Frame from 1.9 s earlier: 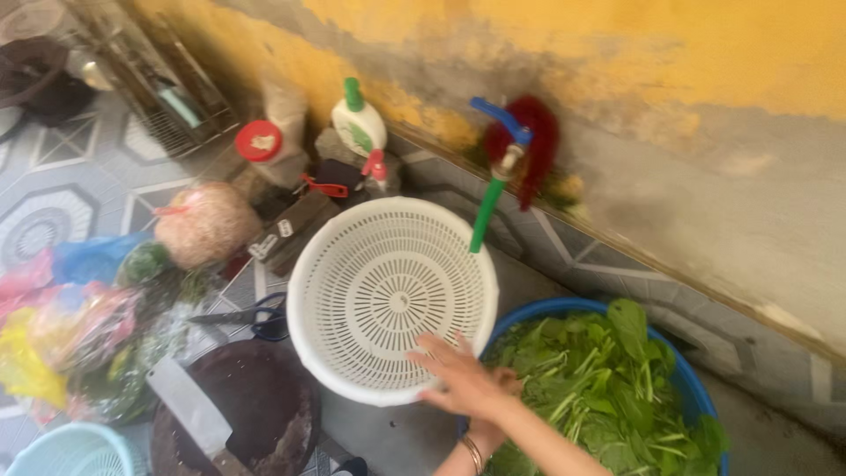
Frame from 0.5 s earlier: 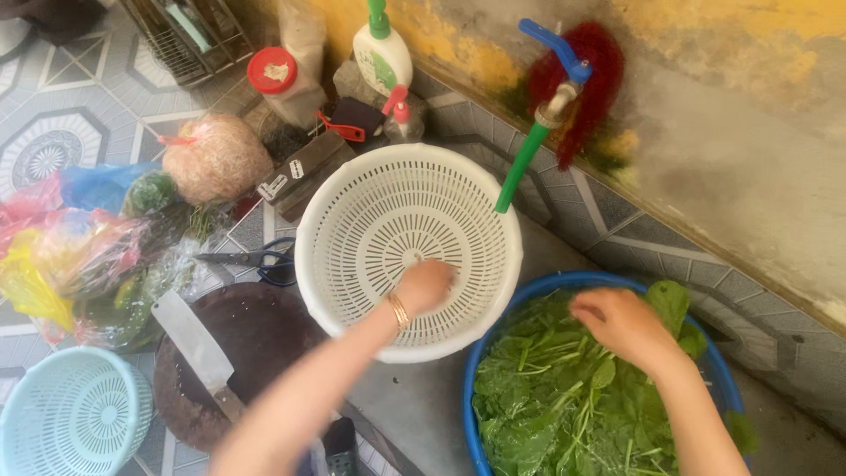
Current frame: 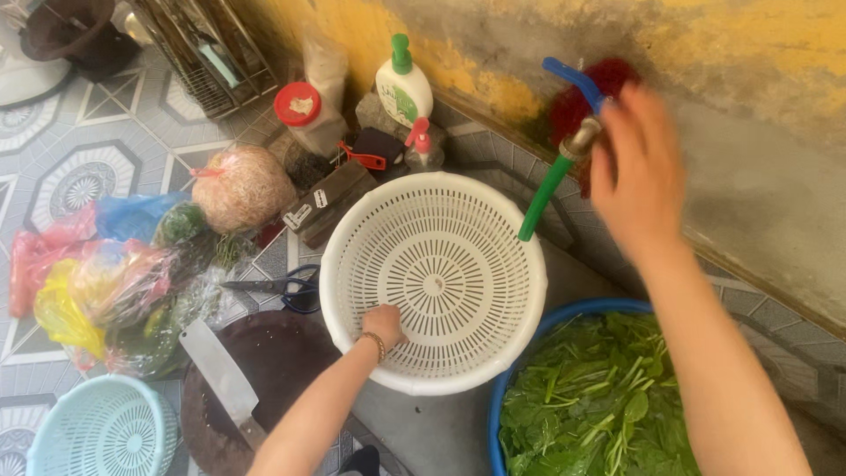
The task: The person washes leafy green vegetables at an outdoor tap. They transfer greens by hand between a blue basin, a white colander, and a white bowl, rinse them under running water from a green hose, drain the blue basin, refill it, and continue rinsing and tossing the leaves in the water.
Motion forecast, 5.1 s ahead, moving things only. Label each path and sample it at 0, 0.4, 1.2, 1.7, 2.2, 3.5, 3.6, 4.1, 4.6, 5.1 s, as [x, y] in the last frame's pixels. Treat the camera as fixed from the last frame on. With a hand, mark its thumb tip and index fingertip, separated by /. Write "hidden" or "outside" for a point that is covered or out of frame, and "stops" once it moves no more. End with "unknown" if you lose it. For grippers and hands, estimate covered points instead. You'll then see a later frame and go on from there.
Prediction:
blue tap handle: [576, 81] [573, 87] [578, 119] [576, 118] [577, 120] [582, 88] [582, 86] [598, 111] stops
pile of leafy greens: [595, 401] [595, 401] [595, 401] [595, 401] [595, 401] [595, 401] [595, 401] [642, 467] [624, 457] [633, 458]
left hand: [403, 340]/[393, 325] [402, 327]/[402, 329] [436, 334]/[438, 333] [433, 358]/[412, 320] [425, 343]/[419, 332] [505, 288]/[507, 279] [482, 282]/[479, 279] [609, 400]/[625, 362] [584, 413]/[590, 372] [594, 409]/[566, 345]
right hand: [597, 149]/[608, 115] [572, 96]/[582, 102] [527, 136]/[544, 140] [543, 134]/[537, 115] [542, 134]/[537, 117] [543, 72]/[551, 60] [551, 93]/[563, 59] [658, 414]/[682, 392] [599, 428]/[626, 401] [643, 472]/[708, 465]

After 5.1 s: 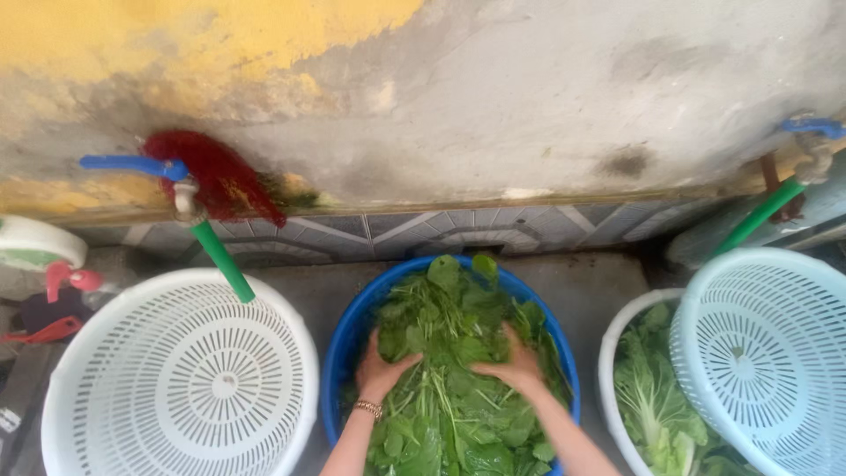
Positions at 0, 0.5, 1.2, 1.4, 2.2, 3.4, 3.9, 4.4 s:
left hand: [419, 356]/[375, 326] [442, 395]/[429, 353] [425, 390]/[406, 345] [413, 396]/[405, 354] [432, 369]/[418, 321] [417, 338]/[389, 316] [429, 353]/[419, 319] [415, 338]/[379, 302]
right hand: [475, 369]/[507, 325] [497, 400]/[495, 370] [437, 390]/[440, 344] [435, 386]/[440, 340] [442, 357]/[437, 340] [479, 347]/[485, 289] [453, 346]/[450, 312] [473, 343]/[495, 305]

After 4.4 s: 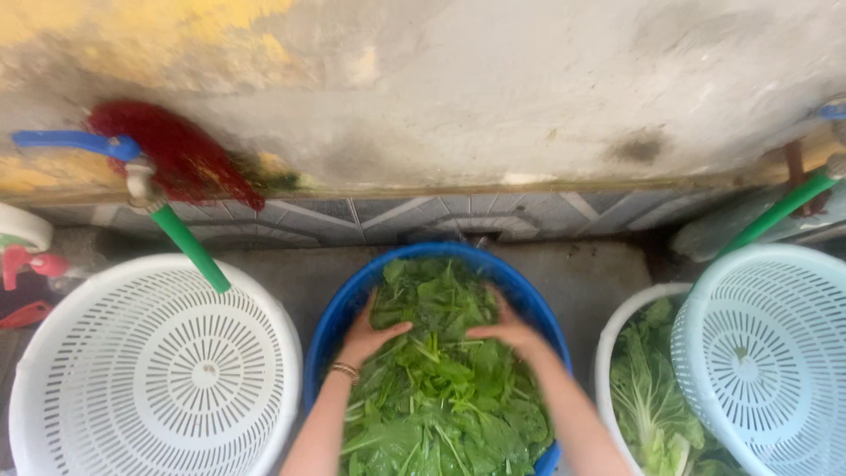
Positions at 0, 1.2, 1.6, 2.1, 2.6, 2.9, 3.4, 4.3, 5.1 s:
pile of leafy greens: [440, 364] [435, 360] [440, 362] [431, 356] [423, 359] [420, 354] [425, 349] [433, 358] [445, 360]
handful of leafy greens: [434, 301] [182, 353] [191, 369] stops
left hand: [409, 327]/[373, 288] [178, 368]/[119, 321] [392, 346]/[365, 301] [421, 364]/[404, 321] [265, 326]/[269, 316] [224, 338]/[223, 331] [209, 328]/[213, 327] [320, 255]/[306, 214] [416, 340]/[390, 306]
right hand: [469, 333]/[494, 293] [239, 384]/[218, 319] [474, 343]/[472, 295] [459, 347]/[453, 312] [447, 318]/[442, 298] [435, 329]/[431, 312] [438, 330]/[435, 315] [460, 334]/[457, 316] [453, 353]/[442, 304]

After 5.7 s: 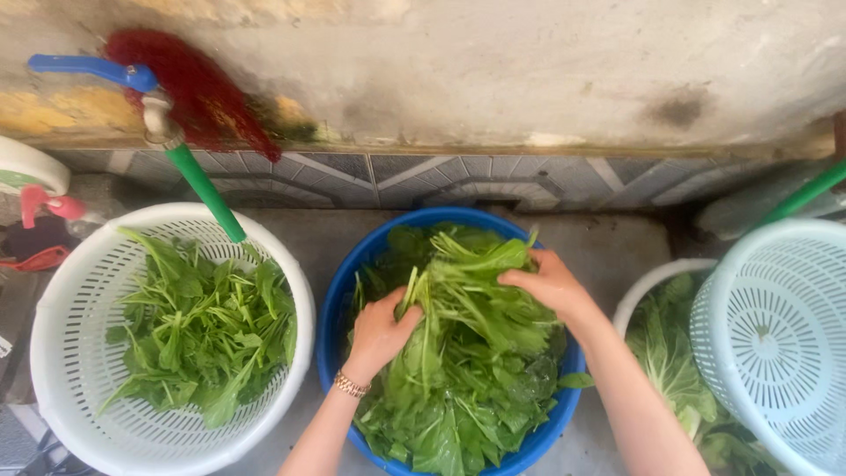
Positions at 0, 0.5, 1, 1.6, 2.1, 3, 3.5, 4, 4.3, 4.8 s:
pile of leafy greens: [460, 337] [455, 353] [462, 347] [457, 339] [460, 346] [467, 361] [458, 346] [451, 342] stops
left hand: [413, 311]/[410, 299] [414, 303]/[413, 291] [433, 325]/[412, 268] [426, 314]/[407, 299] [417, 299]/[409, 302] [413, 315]/[390, 250] [414, 318]/[394, 276] [428, 320]/[422, 284] [427, 318]/[414, 287] [423, 325]/[393, 280]
right hand: [507, 280]/[505, 268] [447, 306]/[452, 291] [538, 240]/[545, 217] [448, 313]/[463, 290] [487, 329]/[497, 307] [490, 317]/[486, 254] [511, 301]/[499, 268] [454, 316]/[465, 276] [464, 324]/[455, 295] [455, 332]/[478, 277]

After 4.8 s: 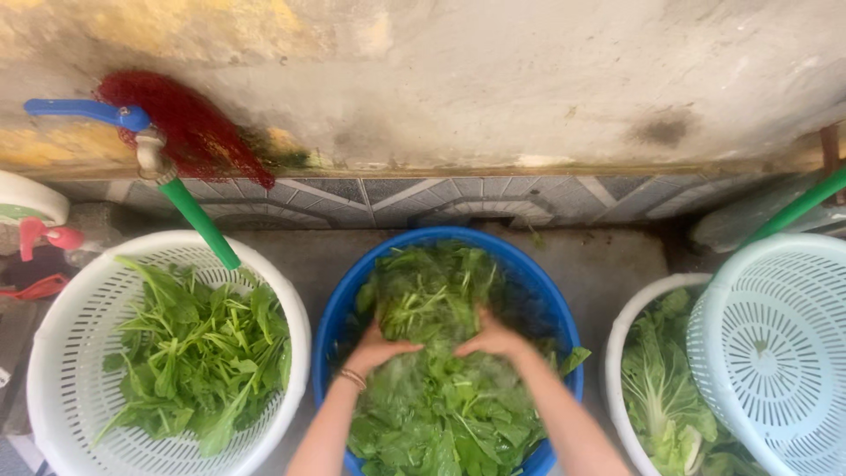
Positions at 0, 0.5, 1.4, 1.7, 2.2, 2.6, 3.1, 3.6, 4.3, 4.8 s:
pile of leafy greens: [443, 360] [249, 399] [249, 399] [249, 399] [249, 399] [249, 399] [249, 399] [249, 399] [445, 367] [448, 371]
handful of leafy greens: [434, 297] [436, 290] [190, 332] [186, 336] [189, 348] stops
left hand: [421, 343]/[391, 299] [434, 359]/[405, 276] [185, 363]/[123, 323] [151, 391]/[97, 354] [192, 316]/[185, 315] [182, 314]/[196, 310] [274, 311]/[301, 301] [171, 375]/[127, 306] [405, 339]/[364, 320] [441, 328]/[434, 306]
right hand: [454, 350]/[476, 292] [458, 358]/[465, 279] [279, 317]/[271, 294] [262, 297]/[260, 293] [283, 306]/[280, 302] [271, 300]/[264, 292] [291, 299]/[288, 295] [351, 207]/[353, 191] [467, 363]/[502, 313] [475, 344]/[474, 317]

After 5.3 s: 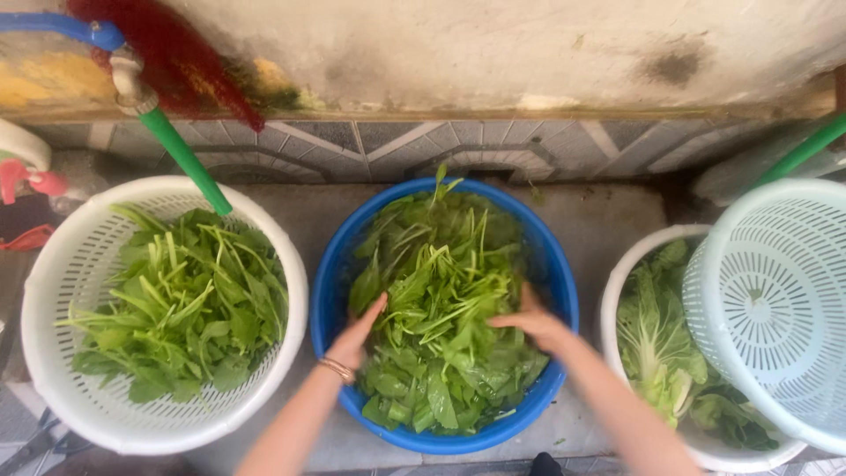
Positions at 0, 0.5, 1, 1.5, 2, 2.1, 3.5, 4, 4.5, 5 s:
pile of leafy greens: [444, 315] [451, 304] [447, 302] [445, 308] [444, 313] [446, 310] [445, 310] [451, 322] [442, 291] [434, 267]
left hand: [386, 302]/[363, 300] [436, 316]/[426, 285] [429, 280]/[412, 223] [400, 295]/[401, 275] [416, 279]/[385, 237] [424, 285]/[395, 254] [414, 309]/[411, 284] [411, 350]/[380, 276] [431, 310]/[415, 266] [429, 289]/[414, 237]
right hand: [488, 323]/[513, 276] [481, 283]/[478, 269] [426, 264]/[424, 221] [437, 283]/[436, 263] [456, 284]/[479, 231] [448, 290]/[462, 245] [436, 296]/[429, 277] [454, 291]/[459, 241] [468, 298]/[466, 248] [471, 275]/[473, 213]

